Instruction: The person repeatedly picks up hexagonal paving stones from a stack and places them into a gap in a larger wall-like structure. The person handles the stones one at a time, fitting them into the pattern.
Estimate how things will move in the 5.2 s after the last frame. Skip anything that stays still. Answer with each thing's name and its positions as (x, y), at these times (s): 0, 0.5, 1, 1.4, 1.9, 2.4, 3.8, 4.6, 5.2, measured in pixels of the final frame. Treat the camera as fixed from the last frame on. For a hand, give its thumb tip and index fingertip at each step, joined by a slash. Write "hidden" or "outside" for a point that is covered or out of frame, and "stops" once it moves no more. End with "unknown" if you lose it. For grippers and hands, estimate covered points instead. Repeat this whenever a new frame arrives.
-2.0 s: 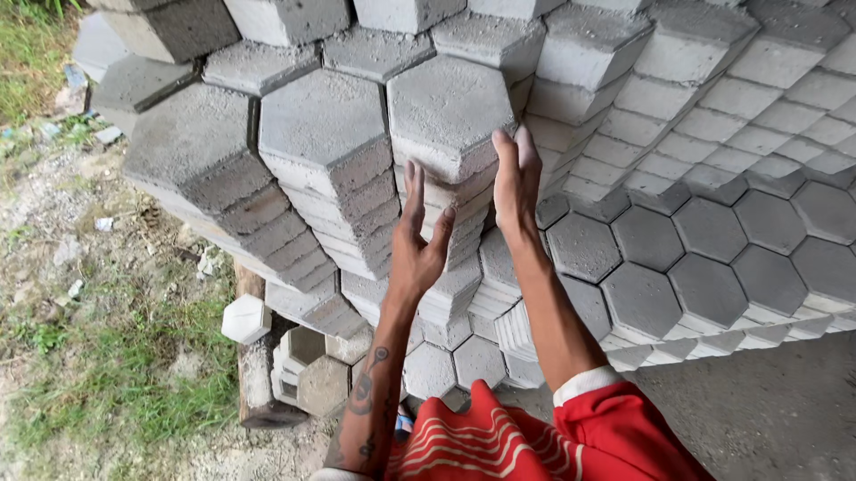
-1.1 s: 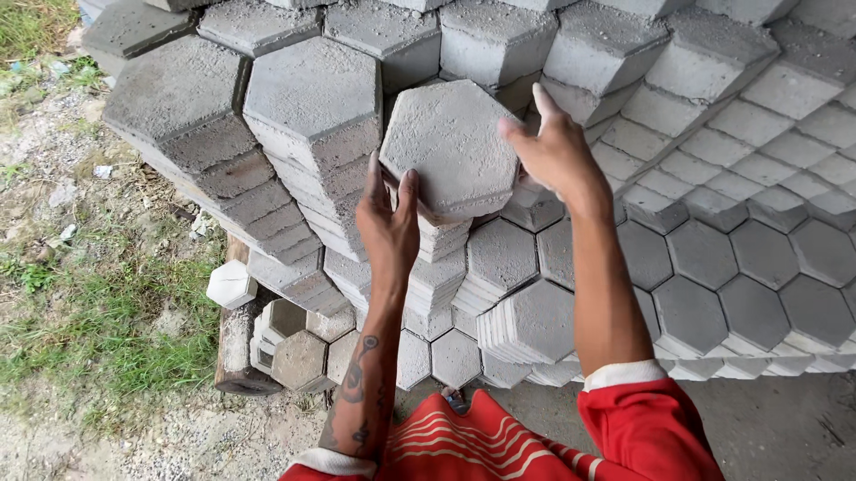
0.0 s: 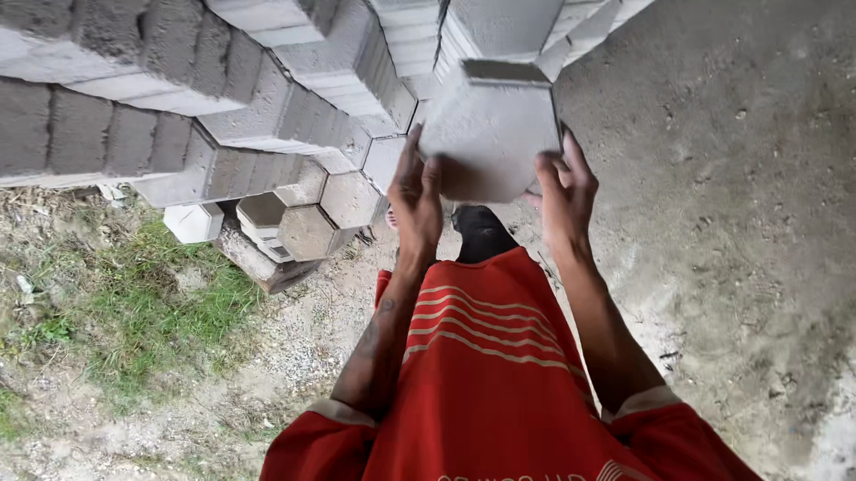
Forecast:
gray hexagonal paving stone: (490, 134) (479, 222) (430, 131) (429, 115) (429, 117) (427, 99) (420, 93) (418, 101) (418, 101)
left hand: (432, 154)/(418, 122) (448, 220)/(440, 210) (405, 131)/(396, 125) (406, 119)/(398, 111) (421, 143)/(423, 120) (418, 125)/(420, 103) (396, 123)/(406, 100) (414, 158)/(416, 149) (354, 194)/(357, 190)
right hand: (540, 159)/(564, 127) (509, 216)/(515, 202) (455, 128)/(463, 119) (449, 111)/(458, 102) (442, 145)/(434, 124) (449, 127)/(433, 108) (432, 88)/(428, 80) (453, 147)/(446, 143) (358, 143)/(348, 133)

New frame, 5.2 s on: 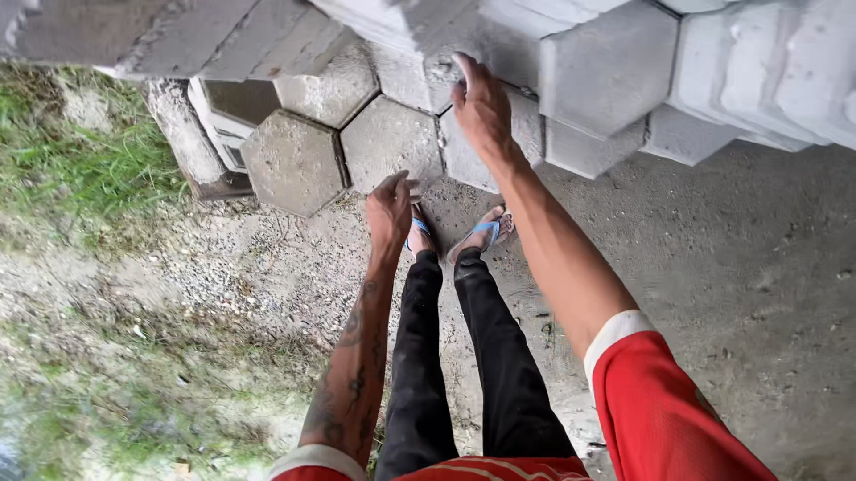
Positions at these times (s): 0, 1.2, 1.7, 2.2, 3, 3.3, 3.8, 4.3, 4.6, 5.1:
left hand: (407, 180)/(412, 171) (364, 194)/(374, 185) (355, 207)/(364, 197) (360, 317)/(372, 299) unknown
right hand: (458, 86)/(452, 58) (431, 167)/(423, 122) (419, 197)/(404, 168) (459, 318)/(448, 295) unknown

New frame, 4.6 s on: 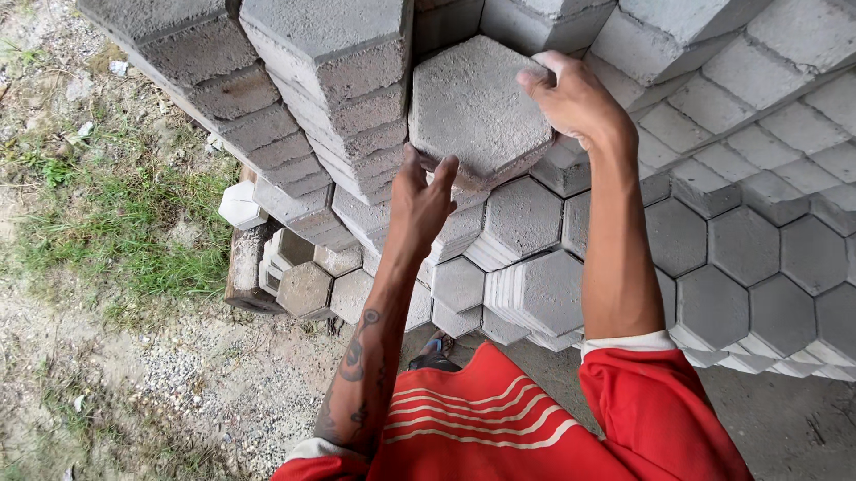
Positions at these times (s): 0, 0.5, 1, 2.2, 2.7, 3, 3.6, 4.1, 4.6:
gray hexagonal paving stone: (480, 110) (495, 169) (452, 315) (466, 289) (472, 282) (473, 283) (466, 281) stops
left hand: (454, 155)/(451, 165) (445, 181)/(422, 145) (429, 304)/(421, 289) (449, 300)/(461, 286) (449, 296)/(465, 279) (441, 310)/(454, 286) (407, 285)/(412, 275) (460, 165)/(430, 132) (452, 187)/(416, 148)
right hand: (521, 71)/(541, 57) (537, 205)/(572, 182) (462, 342)/(489, 330) (461, 320)/(470, 300) (466, 310)/(476, 289) (464, 314)/(477, 297) (453, 295)/(453, 287) (508, 109)/(526, 100) (479, 169)/(511, 161)

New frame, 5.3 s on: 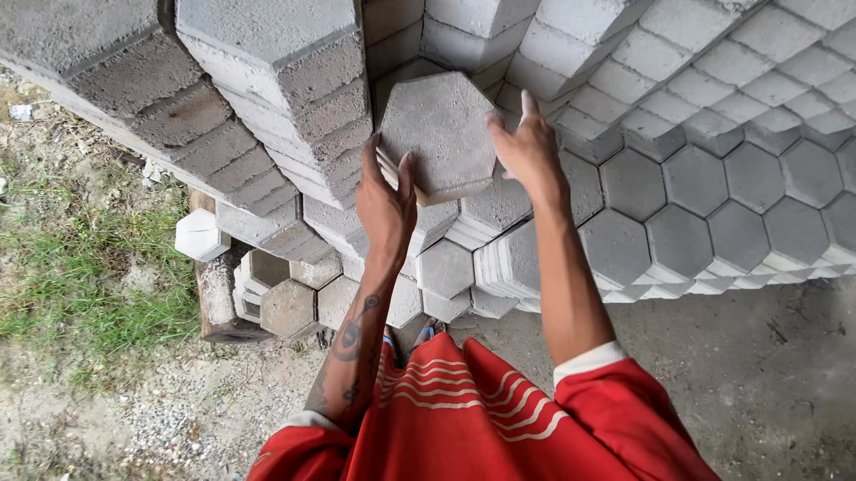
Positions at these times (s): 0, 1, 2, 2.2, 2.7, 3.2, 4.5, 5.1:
gray hexagonal paving stone: (439, 135) (438, 308) (447, 279) (448, 278) (452, 267) stops
gray hexagonal paving stone: hidden hidden hidden hidden hidden hidden (429, 113) (443, 143)
left hand: (409, 156)/(375, 133) (433, 290)/(416, 269) (429, 297)/(446, 274) (431, 282)/(447, 268) (442, 281)/(450, 259) (423, 309)/(419, 287) (436, 190)/(409, 164) (429, 183)/(391, 171)
right hand: (489, 114)/(524, 94) (473, 309)/(482, 304) (440, 305)/(456, 282) (449, 297)/(459, 279) (453, 291)/(461, 269) (462, 297)/(464, 290) (465, 100)/(483, 85) (488, 119)/(511, 96)

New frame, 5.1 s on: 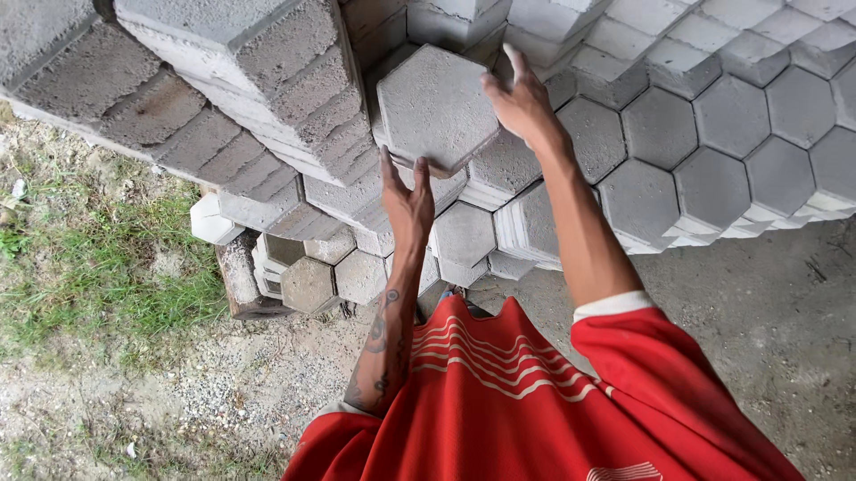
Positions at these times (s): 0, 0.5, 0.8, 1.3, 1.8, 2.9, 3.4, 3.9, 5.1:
gray hexagonal paving stone: (437, 107) (447, 131) (470, 201) (475, 251) (484, 229) (482, 222) (471, 232) stops
gray hexagonal paving stone: hidden (435, 128) (435, 128) (435, 128) (435, 128) (435, 128) (435, 128) (414, 103) (432, 148)
left hand: (423, 158)/(381, 147) (407, 166)/(384, 142) (428, 225)/(406, 207) (439, 255)/(439, 240) (455, 252)/(445, 222) (448, 256)/(465, 229) (434, 254)/(433, 249) (386, 200)/(397, 188) (407, 181)/(400, 176)
right hand: (484, 76)/(510, 44) (482, 122)/(510, 98) (504, 209)/(516, 191) (493, 276)/(504, 264) (487, 261)/(510, 238) (474, 263)/(475, 237) (481, 235)/(477, 232) (458, 104)/(455, 115) (458, 139)/(461, 104)

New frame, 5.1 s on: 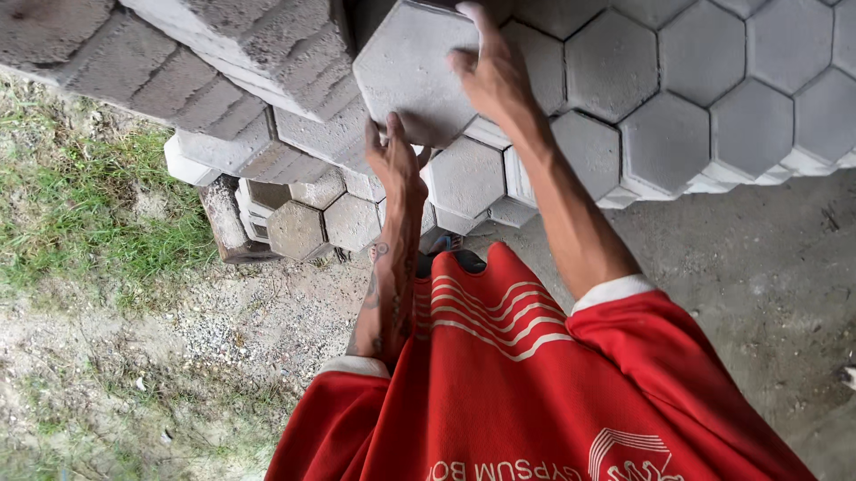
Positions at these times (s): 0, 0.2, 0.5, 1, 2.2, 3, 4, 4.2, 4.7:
gray hexagonal paving stone: (421, 71) (455, 129) (478, 198) (480, 188) (480, 177) (469, 178) stops
gray hexagonal paving stone: hidden (422, 66) (422, 66) (422, 66) (422, 66) (422, 66) (412, 77) (414, 91) (433, 112)
left hand: (391, 116)/(383, 108) (410, 154)/(405, 137) (439, 180)/(437, 175) (456, 177)/(448, 163) (453, 216)/(467, 180) (414, 173)/(417, 162) (401, 131)/(402, 132) (395, 126)/(399, 134) (396, 119)/(375, 110)
right hand: (456, 58)/(461, 7) (492, 129)/(508, 94) (503, 213)/(526, 199) (502, 209)/(523, 193) (481, 224)/(492, 190) (475, 71)/(489, 50) (453, 55)/(494, 16) (449, 66)/(480, 48) (473, 112)/(489, 91)

